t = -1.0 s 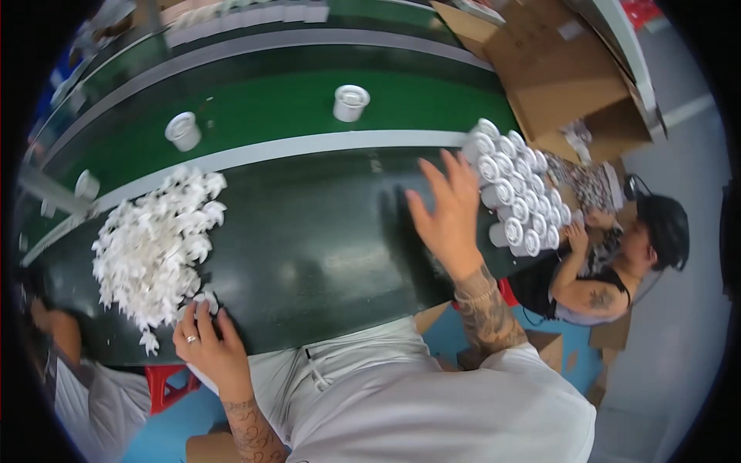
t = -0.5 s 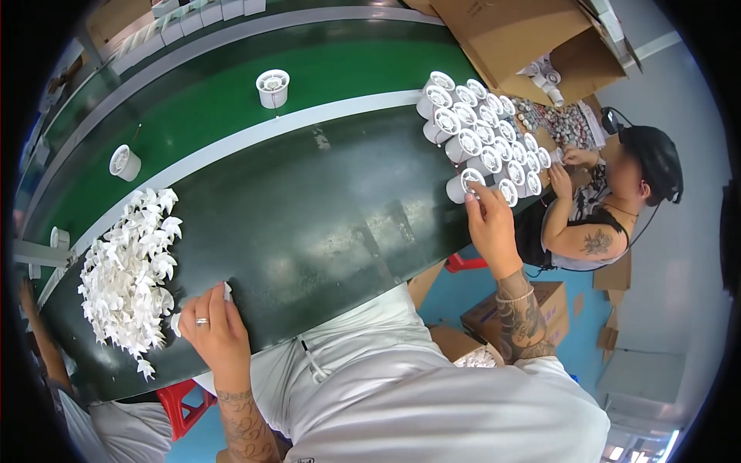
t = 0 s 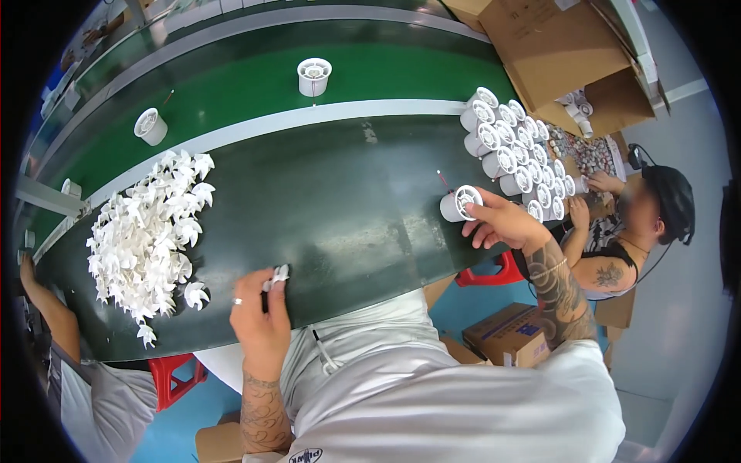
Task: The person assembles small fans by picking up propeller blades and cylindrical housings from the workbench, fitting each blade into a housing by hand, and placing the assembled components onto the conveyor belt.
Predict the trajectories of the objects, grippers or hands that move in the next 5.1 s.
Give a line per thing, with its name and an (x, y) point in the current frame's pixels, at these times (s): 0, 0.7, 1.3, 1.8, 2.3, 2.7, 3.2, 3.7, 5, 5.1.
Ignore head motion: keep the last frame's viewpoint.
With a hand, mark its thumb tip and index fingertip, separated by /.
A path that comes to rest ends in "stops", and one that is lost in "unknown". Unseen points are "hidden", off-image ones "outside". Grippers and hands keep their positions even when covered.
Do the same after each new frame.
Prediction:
white cylindrical fan housing: (461, 204) (398, 242) (400, 328) (390, 345) (408, 357) (396, 352) (334, 83) (281, 84) stops
white propeller blade: (278, 275) (269, 274) (380, 343) (384, 360) (407, 379) (408, 371) hidden hidden hidden hidden
white propeller blade: (196, 295) (196, 295) (196, 295) (196, 295) (196, 295) (196, 295) (190, 297) (205, 304) stops
left hand: (274, 283)/(268, 267) (273, 279)/(273, 270) (377, 346)/(379, 335) (376, 366)/(373, 356) (397, 385)/(370, 374) (384, 373)/(365, 352) (243, 304)/(224, 287) (223, 304)/(206, 297) stops
right hand: (468, 205)/(461, 192) (408, 265)/(388, 243) (400, 301)/(377, 346) (401, 318)/(365, 331) (405, 346)/(388, 354) (420, 340)/(398, 351) (346, 75)/(338, 86) (376, 103)/(381, 87) (383, 185)/(361, 169) (386, 186)/(368, 176)

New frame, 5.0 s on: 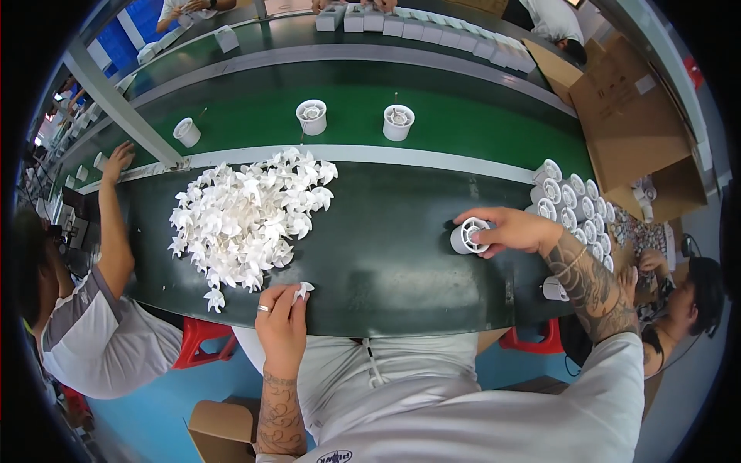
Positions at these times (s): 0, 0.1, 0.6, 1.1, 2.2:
white propeller blade: (303, 291) (301, 293) (303, 288) (323, 281) (427, 389)
white cylindrical fan housing: (470, 236) (470, 239) (468, 257) (470, 259) (484, 374)
left hand: (301, 299)/(297, 288) (300, 298)/(295, 288) (301, 299)/(300, 290) (327, 284)/(328, 273) (443, 390)/(444, 382)
right hand: (473, 235)/(456, 216) (475, 237)/(460, 224) (470, 259)/(455, 253) (470, 263)/(458, 253) (482, 357)/(457, 364)

